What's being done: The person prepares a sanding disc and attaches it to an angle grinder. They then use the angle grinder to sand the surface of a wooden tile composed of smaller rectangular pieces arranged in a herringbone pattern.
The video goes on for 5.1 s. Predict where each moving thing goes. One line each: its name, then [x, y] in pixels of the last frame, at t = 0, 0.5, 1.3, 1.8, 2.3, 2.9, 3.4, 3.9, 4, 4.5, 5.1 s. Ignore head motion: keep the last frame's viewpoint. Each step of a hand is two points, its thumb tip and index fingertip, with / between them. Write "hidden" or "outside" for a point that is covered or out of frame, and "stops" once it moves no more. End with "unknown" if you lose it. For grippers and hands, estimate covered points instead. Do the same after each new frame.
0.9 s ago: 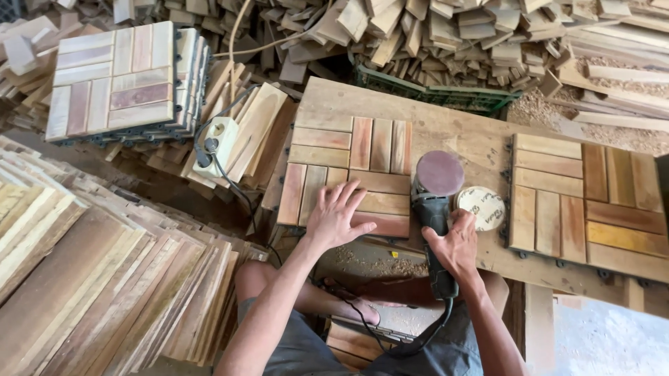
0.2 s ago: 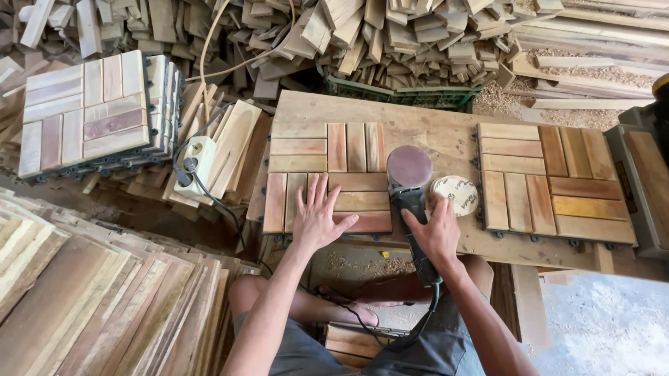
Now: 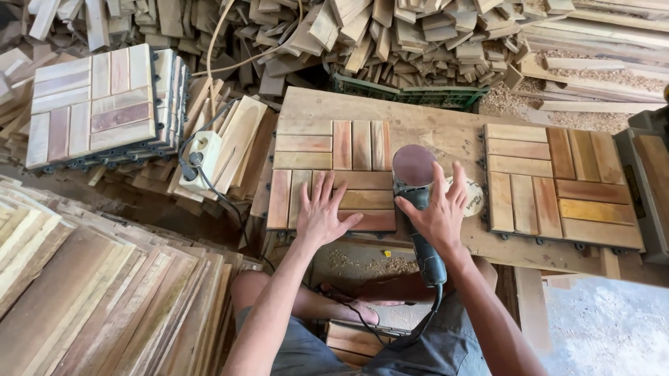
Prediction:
left hand: [363, 217]/[345, 185] [363, 218]/[347, 184] [377, 216]/[359, 187] [401, 171]/[389, 164] [400, 154]/[399, 154] [392, 165]/[395, 164] [398, 158]/[397, 156] [399, 163]/[396, 160] [399, 163]/[396, 160] [416, 167]/[392, 164] [417, 173]/[404, 166]
right hand: [397, 199]/[439, 162] [397, 195]/[409, 159] [398, 201]/[408, 162] [395, 191]/[419, 162] [394, 193]/[417, 163] [391, 193]/[417, 162] [390, 194]/[416, 161] [418, 174]/[438, 155] [431, 162]/[439, 164] [433, 167]/[425, 183] [435, 160]/[426, 175]

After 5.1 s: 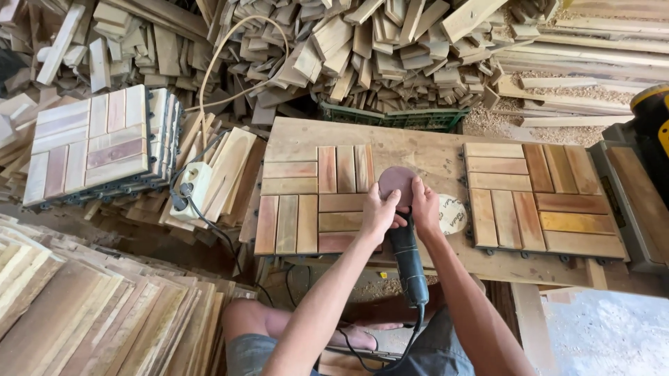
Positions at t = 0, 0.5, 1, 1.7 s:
left hand: [397, 192]/[386, 186] [394, 194]/[382, 185] [391, 192]/[382, 181] [399, 199]/[392, 198]

